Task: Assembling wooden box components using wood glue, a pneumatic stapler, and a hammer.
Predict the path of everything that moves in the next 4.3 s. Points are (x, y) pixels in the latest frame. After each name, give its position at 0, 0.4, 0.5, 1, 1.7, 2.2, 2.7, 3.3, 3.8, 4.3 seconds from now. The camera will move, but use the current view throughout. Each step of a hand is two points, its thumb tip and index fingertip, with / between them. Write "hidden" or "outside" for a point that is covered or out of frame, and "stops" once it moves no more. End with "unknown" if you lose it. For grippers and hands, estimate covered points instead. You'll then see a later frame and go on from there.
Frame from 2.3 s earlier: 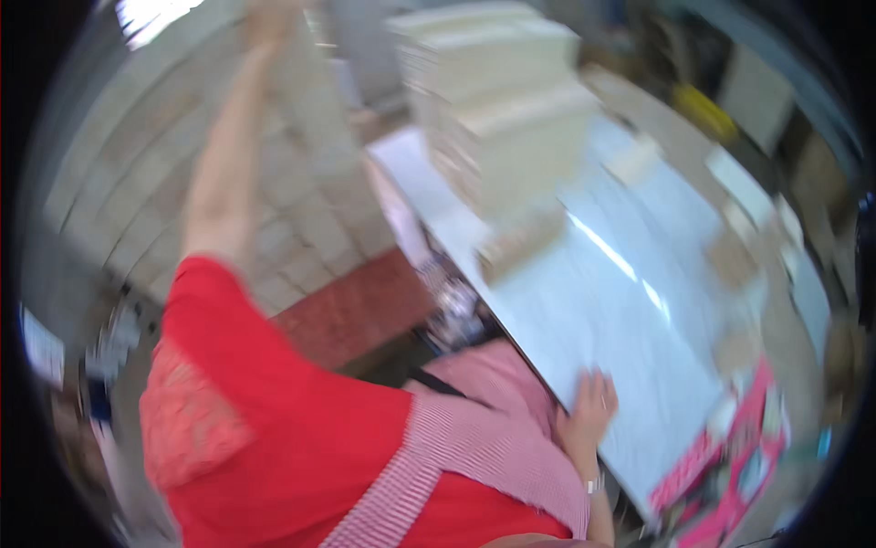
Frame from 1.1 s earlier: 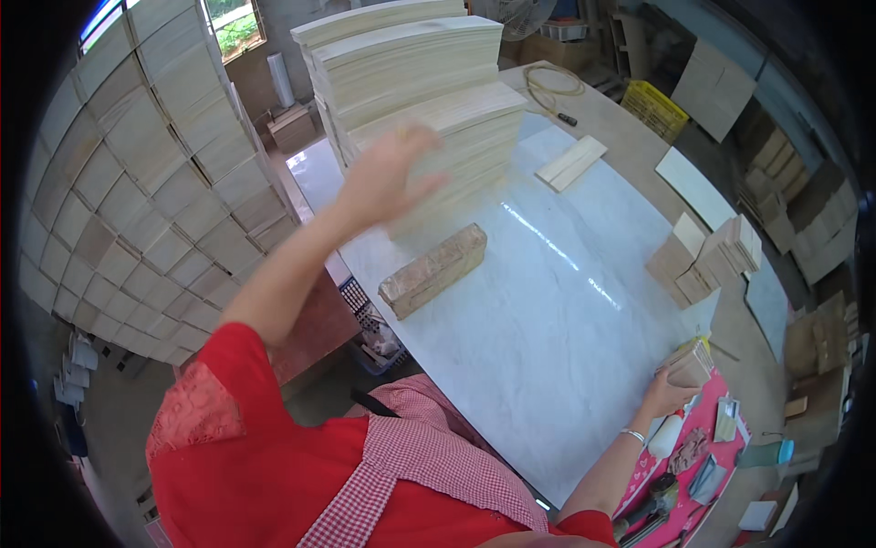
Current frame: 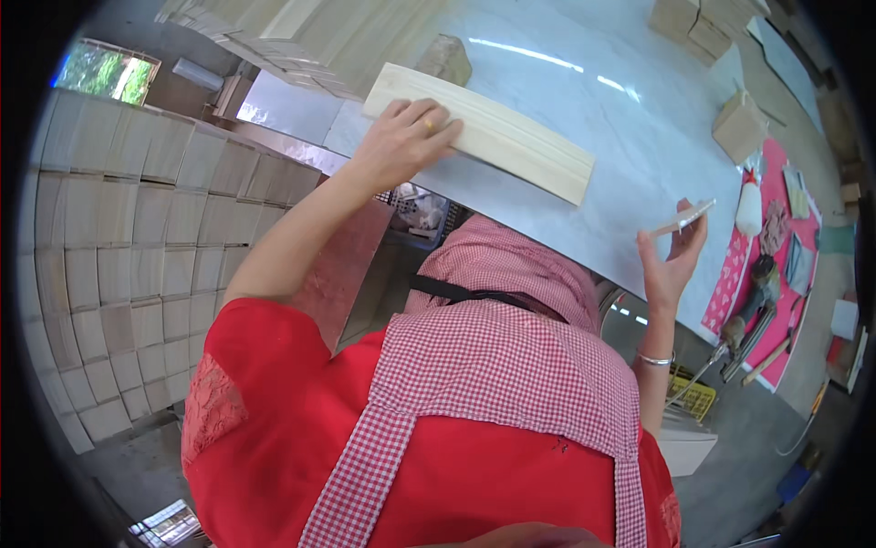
long wooden board: (482, 129) (494, 130) (492, 130) (495, 132) (537, 145) stops
small wooden end panel: (682, 219) (668, 225) (673, 228) (659, 224) (640, 201) (638, 200) (637, 200) (637, 199) (639, 199) (631, 198)
left hand: (447, 150)/(455, 124) (545, 224)/(568, 173) (591, 258)/(619, 192) (570, 217)/(594, 155) (588, 227)/(625, 159) (594, 227)/(627, 159) (592, 224)/(625, 159) stops
right hand: (644, 231)/(704, 207) (624, 257)/(668, 204) (630, 263)/(670, 207) (613, 259)/(650, 200) (591, 230)/(621, 172) (588, 229)/(616, 170) (588, 228)/(615, 171) (589, 227)/(617, 169) (594, 228)/(606, 167) (586, 228)/(599, 166)

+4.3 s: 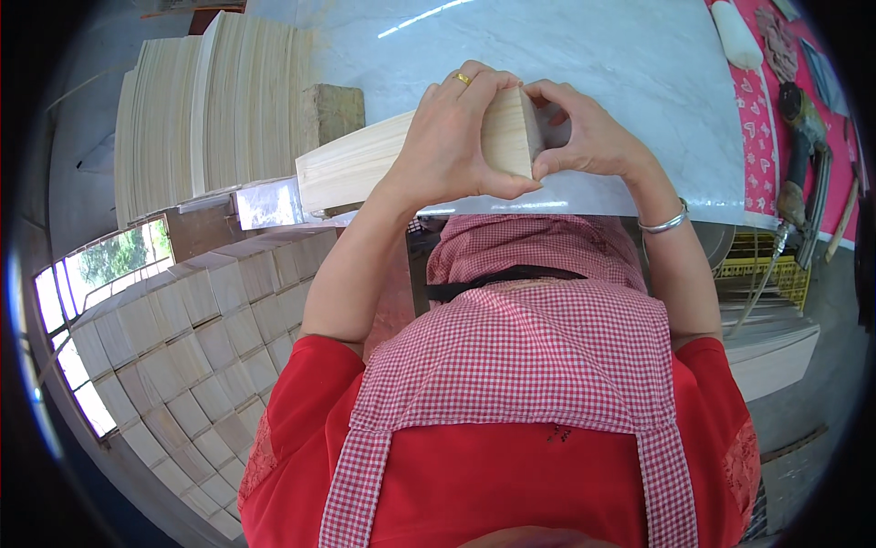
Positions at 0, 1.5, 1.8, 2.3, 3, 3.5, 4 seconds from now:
long wooden board: (408, 151) (396, 153) (393, 151) (399, 138) (411, 133) stops
small wooden end panel: (532, 132) hidden hidden (537, 166) (541, 168) (543, 169) hidden
pneumatic stapler: (801, 151) (801, 151) (803, 144) (818, 132) (654, 128) (629, 134) (606, 68)
left hand: (528, 182)/(513, 86) (531, 171)/(516, 81) (542, 166)/(522, 78) (548, 163)/(528, 72) (549, 163)/(531, 76) (553, 162)/(533, 74) (554, 169)/(510, 89)
right hand: (530, 180)/(520, 97) (597, 138)/(605, 82) (786, 161)/(818, 153) (805, 152)/(818, 150) (688, 188)/(686, 120) (659, 202)/(669, 125) (652, 133)/(647, 72)

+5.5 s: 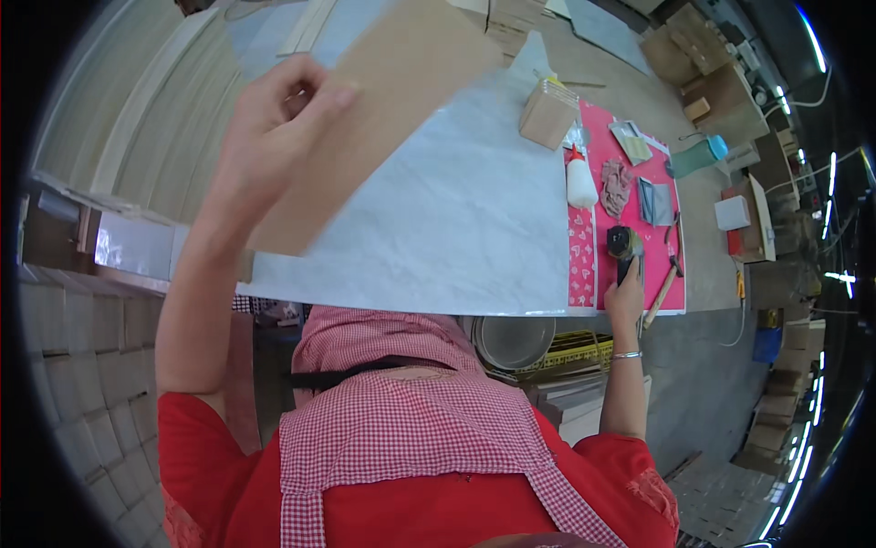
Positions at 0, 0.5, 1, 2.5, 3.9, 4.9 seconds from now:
long wooden board: (367, 123) (378, 243) (377, 247) (386, 232) stops
small wooden end panel: hidden (548, 120) (551, 119) (482, 249) (481, 254) (495, 261)
left hand: (355, 118)/(345, 116) (322, 246)/(322, 234) (351, 287)/(354, 284) (475, 283)/(496, 214) stops
right hand: (617, 283)/(635, 260) (527, 131)/(583, 137) (525, 124)/(579, 130) (470, 284)/(488, 220) (470, 284)/(487, 221) (470, 324)/(503, 264)

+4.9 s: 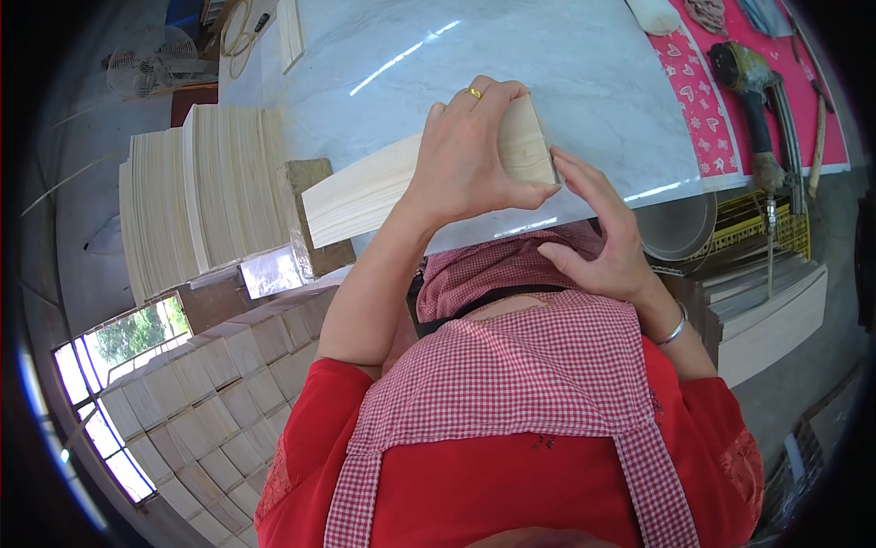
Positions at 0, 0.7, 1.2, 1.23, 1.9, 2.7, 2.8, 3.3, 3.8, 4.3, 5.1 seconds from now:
long wooden board: (416, 174) (418, 173) (418, 174) (417, 174) (414, 179) (423, 169) (422, 169) (426, 166) (432, 154) stops
small wooden end panel: (552, 153) (546, 141) (545, 136) (547, 140) hidden hidden hidden hidden hidden hidden hidden
pneumatic stapler: (756, 107) (756, 107) (756, 107) (756, 107) (756, 107) (746, 79) (748, 75) (704, 92) (657, 146) (626, 154) (594, 68)
left hand: (539, 185)/(521, 95) (544, 183)/(522, 95) (543, 184)/(523, 93) (543, 184)/(523, 94) (540, 189)/(519, 98) (550, 183)/(526, 99) (552, 181)/(527, 99) (550, 182)/(527, 93) (565, 180)/(532, 87) stops
right hand: (551, 244)/(561, 155) (548, 241)/(557, 168) (539, 203)/(555, 105) (539, 209)/(554, 110) (731, 119)/(760, 92) (744, 109)/(763, 105) (749, 116)/(763, 113) (724, 147)/(737, 122) (674, 210)/(688, 127) (655, 211)/(659, 148) (638, 117)/(639, 58)

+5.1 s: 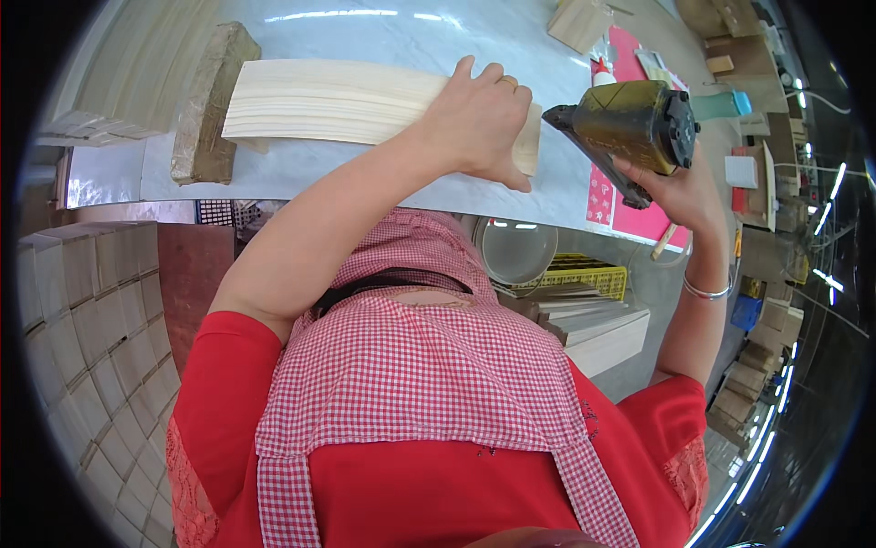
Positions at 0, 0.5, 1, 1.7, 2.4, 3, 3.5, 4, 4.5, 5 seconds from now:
long wooden board: (383, 103) (381, 105) (383, 107) (414, 112) (414, 136) (410, 137) (411, 136) (417, 147) (406, 157) (404, 157)
small wooden end panel: (252, 144) (251, 146) (250, 146) (284, 50) (285, 119) (281, 120) (285, 118) (310, 111) stops
small wooden end panel: hidden hidden hidden (540, 95) (525, 158) (524, 158) (528, 154) (540, 158) (551, 152) (552, 148)
pneumatic stapler: (630, 129) (624, 117) (651, 136) (647, 191) (655, 179) stops
white glue bottle with red nozzle: (602, 75) (602, 75) (602, 75) (602, 75) (602, 75) (614, 96) (682, 110) (520, 76) (368, 126) (353, 126)
left hand: (518, 178)/(509, 106) (517, 180)/(509, 107) (521, 185)/(512, 103) (431, 120)/(423, 96) (434, 185)/(442, 155) (412, 174)/(410, 159) (422, 144)/(409, 152) (457, 179)/(449, 119) (465, 156)/(461, 119) (457, 151)/(460, 125)
right hand: (616, 163)/(629, 134) (615, 153)/(625, 123) (636, 162)/(646, 140) (626, 200)/(652, 189) (632, 171)/(661, 166) (593, 95)/(619, 102) (683, 117)/(694, 123) (544, 78)/(568, 50) (379, 154)/(410, 67) (379, 152)/(382, 80)

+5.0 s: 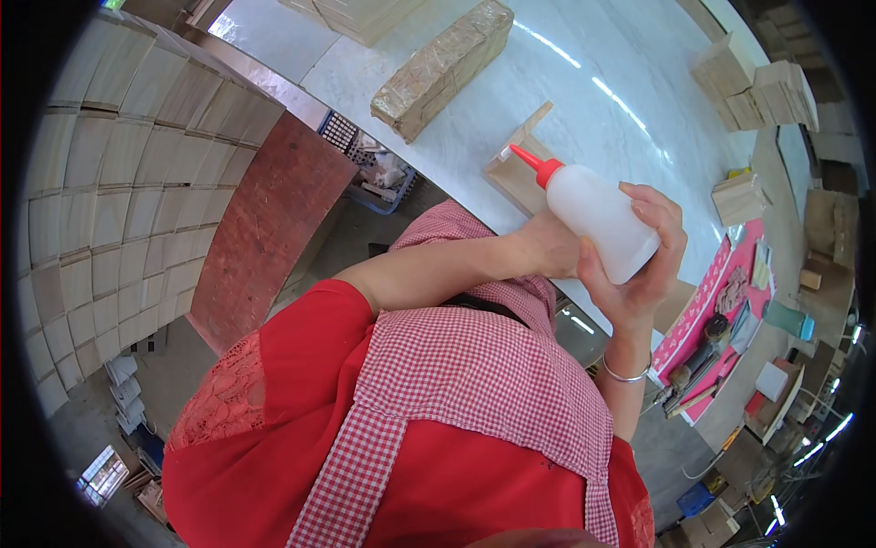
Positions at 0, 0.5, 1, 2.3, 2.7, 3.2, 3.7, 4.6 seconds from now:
long wooden board: (568, 233) (576, 225) (529, 192) (544, 181) (544, 182) (544, 184) (541, 187) (562, 198)
small wooden end panel: (520, 138) (516, 140) (473, 118) (467, 78) (467, 80) (466, 82) (463, 88) (507, 114)
small wooden end panel: (675, 304) (674, 303) hidden (630, 255) (630, 257) (629, 260) (626, 263) (643, 275)
white glue bottle with red nozzle: (595, 216) (627, 171) (725, 258) (702, 381) (697, 371) (718, 334) (720, 346) (722, 271)
left hand: (610, 259)/(624, 240) (591, 278)/(612, 228) (574, 263)/(606, 222) (574, 239)/(606, 190) unknown
right hand: (583, 238)/(639, 203) (612, 189)/(663, 158) (707, 270)/(741, 260) (702, 395)/(726, 379) (696, 379)/(724, 366) (718, 336)/(743, 336) (719, 350)/(730, 354) (718, 296)/(724, 301)

